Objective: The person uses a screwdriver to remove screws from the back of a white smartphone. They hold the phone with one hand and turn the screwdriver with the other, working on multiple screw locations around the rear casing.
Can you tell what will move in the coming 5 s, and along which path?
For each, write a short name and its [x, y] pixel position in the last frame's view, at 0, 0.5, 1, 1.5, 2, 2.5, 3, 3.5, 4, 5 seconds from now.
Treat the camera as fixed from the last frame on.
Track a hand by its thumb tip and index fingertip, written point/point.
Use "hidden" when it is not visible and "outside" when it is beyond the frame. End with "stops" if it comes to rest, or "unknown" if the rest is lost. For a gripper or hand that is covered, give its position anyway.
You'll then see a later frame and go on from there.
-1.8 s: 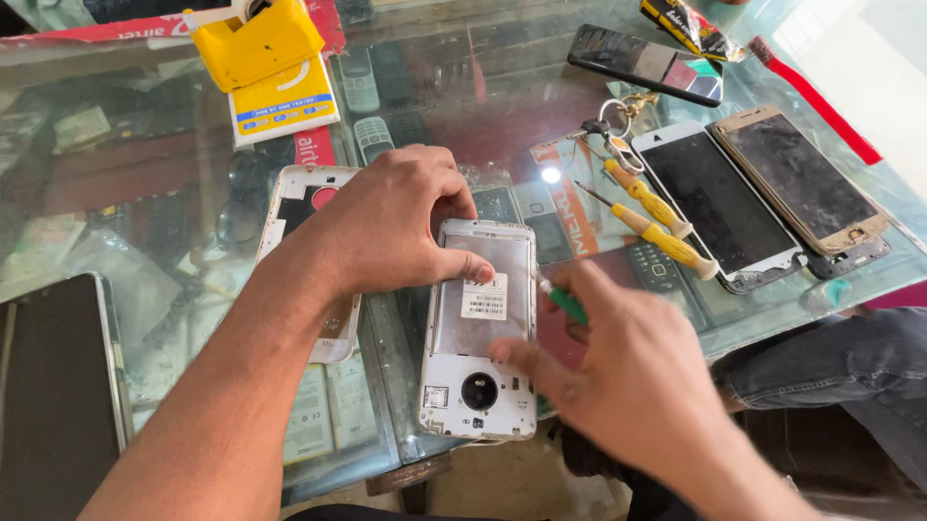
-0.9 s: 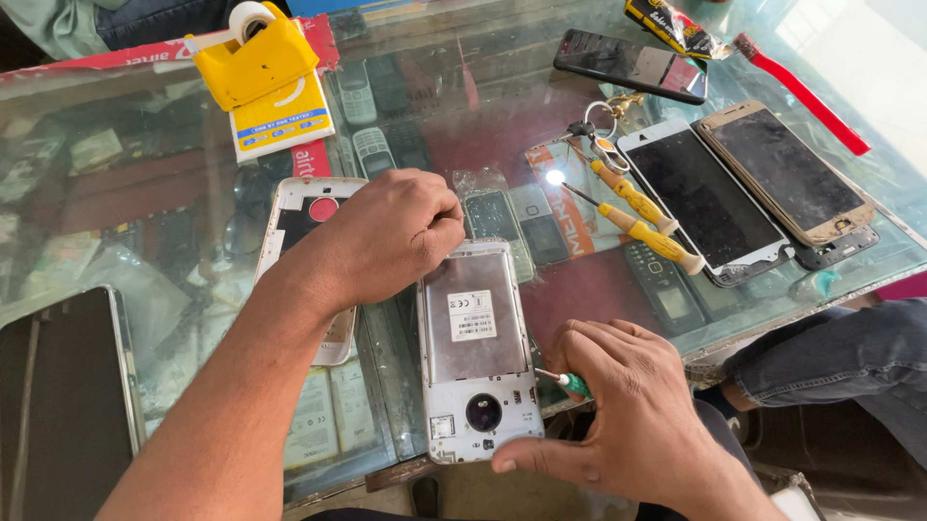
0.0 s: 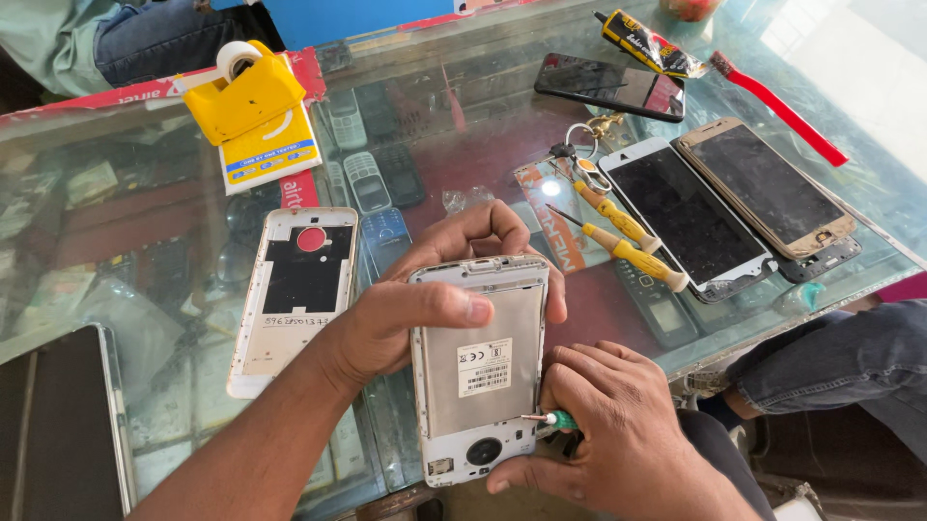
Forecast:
white smartphone with exposed back: [479, 369] [455, 328] [435, 318] [411, 322] [407, 327] [414, 340] [413, 348] [414, 347] [405, 337] [419, 355]
green-handled screwdriver: [559, 420] [559, 396] [587, 283] [540, 272] [539, 274] [576, 297] [541, 272] [551, 279] [563, 286] [598, 264]
left hand: [486, 301]/[506, 261] [393, 180]/[488, 219] [359, 182]/[485, 196] [345, 186]/[484, 220] [358, 198]/[479, 230] [399, 221]/[487, 244] [443, 230]/[497, 243] [441, 221]/[496, 248] [390, 217]/[499, 236] [382, 222]/[524, 273]
right hand: [496, 491]/[547, 410] [508, 456]/[557, 395] [577, 300]/[550, 259] [559, 282]/[537, 266] [560, 280]/[532, 268] [564, 311]/[559, 269] [559, 274]/[548, 323] [530, 307]/[535, 265] [538, 297]/[563, 304] [570, 269]/[548, 270]

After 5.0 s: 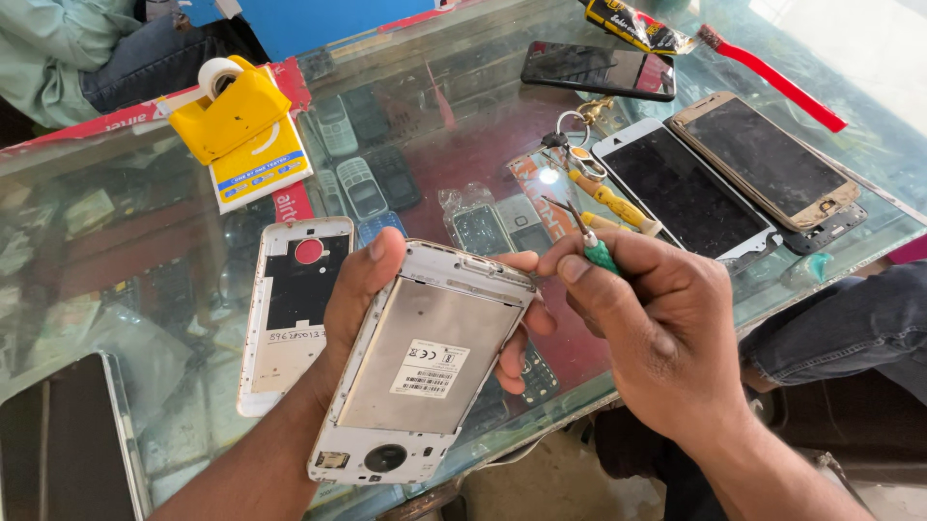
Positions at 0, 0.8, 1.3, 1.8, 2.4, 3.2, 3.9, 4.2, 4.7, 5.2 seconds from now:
white smartphone with exposed back: [424, 362] [421, 360] [420, 349] [415, 339] [420, 340] [424, 349] stops
green-handled screwdriver: [598, 255] [592, 265] [575, 271] [498, 273] [549, 288] [518, 274] [493, 263] [500, 263] [513, 262] [544, 274]
left hand: [375, 231]/[524, 270] [371, 229]/[518, 274] [372, 216]/[517, 245] [367, 216]/[499, 224] [396, 208]/[497, 215] [406, 217]/[486, 221] [432, 212]/[494, 241] [432, 213]/[500, 247] [415, 222]/[497, 229] [413, 218]/[502, 232]
right hand: [570, 262]/[548, 265] [567, 277]/[545, 280] [591, 281]/[548, 253] [517, 286]/[512, 273] [521, 255]/[518, 331] [520, 259]/[548, 323] [530, 302]/[522, 261] [521, 278]/[528, 279] [530, 265]/[571, 292] [521, 287]/[548, 225]

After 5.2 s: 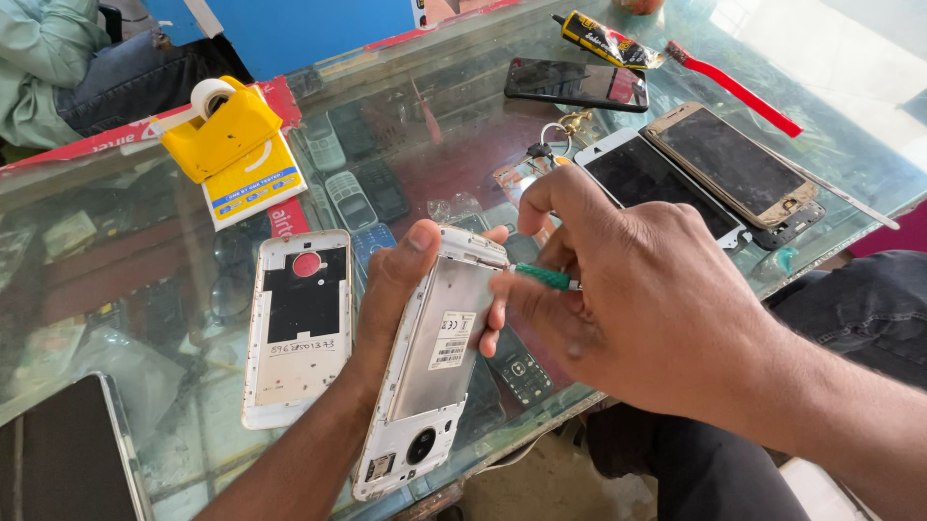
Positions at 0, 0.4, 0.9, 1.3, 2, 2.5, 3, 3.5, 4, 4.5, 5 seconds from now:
white smartphone with exposed back: [433, 355] [432, 355] [432, 354] [433, 354] [432, 350] [416, 336] [403, 327] [401, 326] [400, 324] [400, 325] [396, 311]
green-handled screwdriver: [539, 275] [536, 274] [533, 271] [520, 269] [529, 268] [509, 265] [494, 262] [490, 265] [484, 260] [493, 261] [501, 259]
left hand: [417, 227]/[495, 239] [414, 229]/[492, 236] [407, 224]/[490, 233] [407, 225]/[493, 236] [405, 222]/[488, 231] [407, 207]/[470, 231] [422, 198]/[455, 233] [433, 200]/[455, 239] [432, 201]/[455, 234] [434, 201]/[457, 236] [379, 181]/[461, 213]
right hand: [518, 288]/[541, 230] [529, 291]/[560, 215] [531, 292]/[552, 201] [539, 261]/[553, 206] [496, 287]/[537, 191] [482, 264]/[523, 199] [490, 244]/[498, 238] [482, 249]/[497, 225] [486, 249]/[498, 226] [482, 279]/[511, 221] [500, 274]/[501, 252]

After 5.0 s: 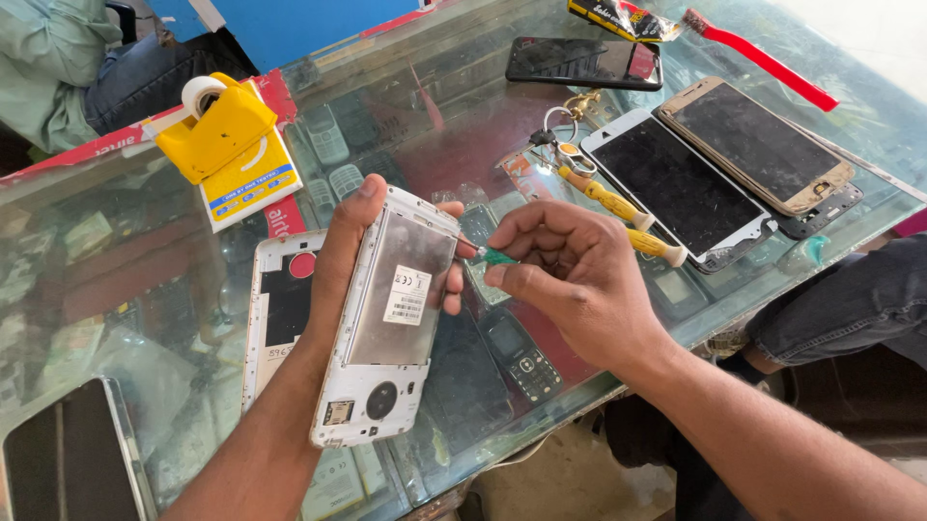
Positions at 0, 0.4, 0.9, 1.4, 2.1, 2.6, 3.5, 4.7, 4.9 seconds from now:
white smartphone with exposed back: [388, 316] [412, 310] [410, 313] [410, 315] [400, 316] [390, 324] [387, 325] [391, 310] [394, 310]
green-handled screwdriver: [498, 258] [501, 239] [499, 240] [496, 242] [495, 242] [498, 252] [481, 254] [670, 510] [723, 441]
left hand: [363, 181]/[456, 209] [350, 176]/[477, 195] [359, 177]/[479, 198] [357, 180]/[475, 199] [353, 181]/[468, 201] [399, 194]/[458, 215] [401, 196]/[458, 214] [395, 203]/[453, 217] [399, 207]/[444, 222]
right hand: [497, 274]/[498, 251] [514, 256]/[509, 234] [511, 252]/[507, 233] [511, 253]/[504, 232] [509, 253]/[503, 234] [490, 270]/[506, 233] [493, 259]/[494, 246] [641, 493]/outside [695, 440]/[690, 478]

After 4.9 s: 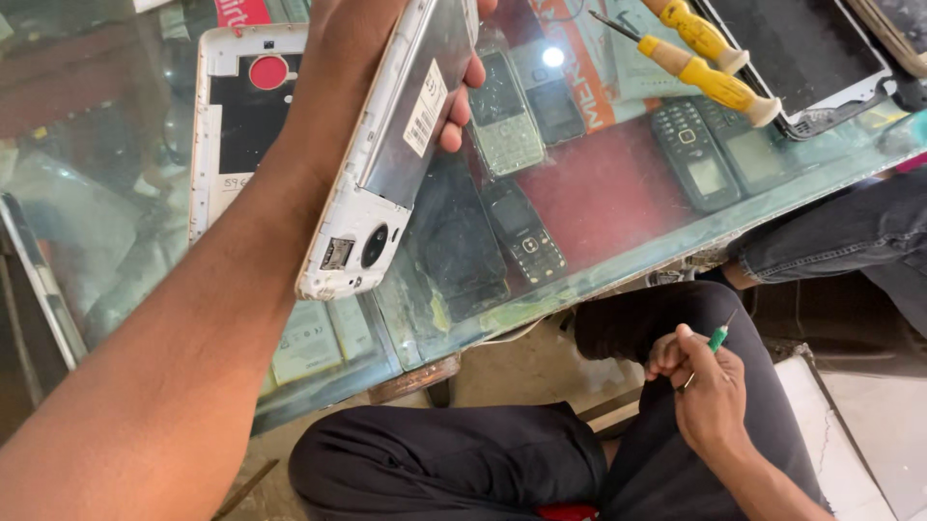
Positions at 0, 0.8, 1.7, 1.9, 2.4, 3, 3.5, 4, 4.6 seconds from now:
white smartphone with exposed back: [397, 130] [389, 137] [428, 147] [423, 151] [413, 158] [410, 164] [399, 157] [402, 167] [387, 160]
green-handled screwdriver: [717, 339] [769, 332] [597, 49] [597, 56] [583, 60] [548, 54] [557, 39] [612, 63] [618, 54]
left hand: outside/[475, 10] [411, 11]/[458, 58] outside/[550, 0] outside/[562, 21] outside/[548, 22] outside/[525, 29] outside/[532, 45] outside/[526, 50] outside/[530, 60]
right hand: [688, 336]/[674, 370] [738, 315]/[721, 347] [601, 74]/[599, 27] [607, 78]/[602, 34] [609, 72]/[596, 42] [562, 43]/[540, 115] [588, 90]/[543, 20] [576, 60]/[576, 66] [589, 43]/outside

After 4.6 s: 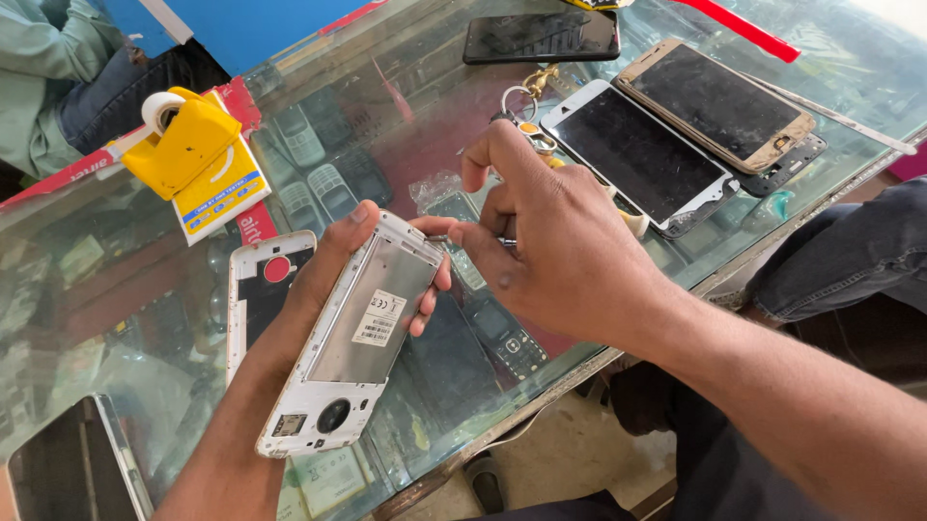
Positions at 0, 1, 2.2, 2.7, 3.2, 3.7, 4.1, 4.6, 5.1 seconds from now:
white smartphone with exposed back: [353, 331] [354, 332] [352, 330] [352, 328] [351, 328] [347, 324] [350, 326] [352, 325] [406, 366]
green-handled screwdriver: [485, 240] [465, 245] [492, 245] [462, 243] [476, 245] [498, 258] [487, 261] [485, 260] [480, 254]
left hand: [361, 202]/[452, 231] [360, 201]/[453, 229] [354, 198]/[449, 224] [350, 198]/[446, 224] [355, 199]/[448, 223] [345, 197]/[449, 225] [349, 197]/[417, 233] [352, 199]/[422, 235] [415, 283]/[443, 233]
right hand: [466, 236]/[484, 183] [459, 264]/[492, 174] [449, 247]/[491, 182] [472, 241]/[496, 190] [460, 279]/[486, 185] [497, 271]/[497, 254] [486, 272]/[489, 261] [490, 265]/[491, 262] [491, 265]/[490, 251]

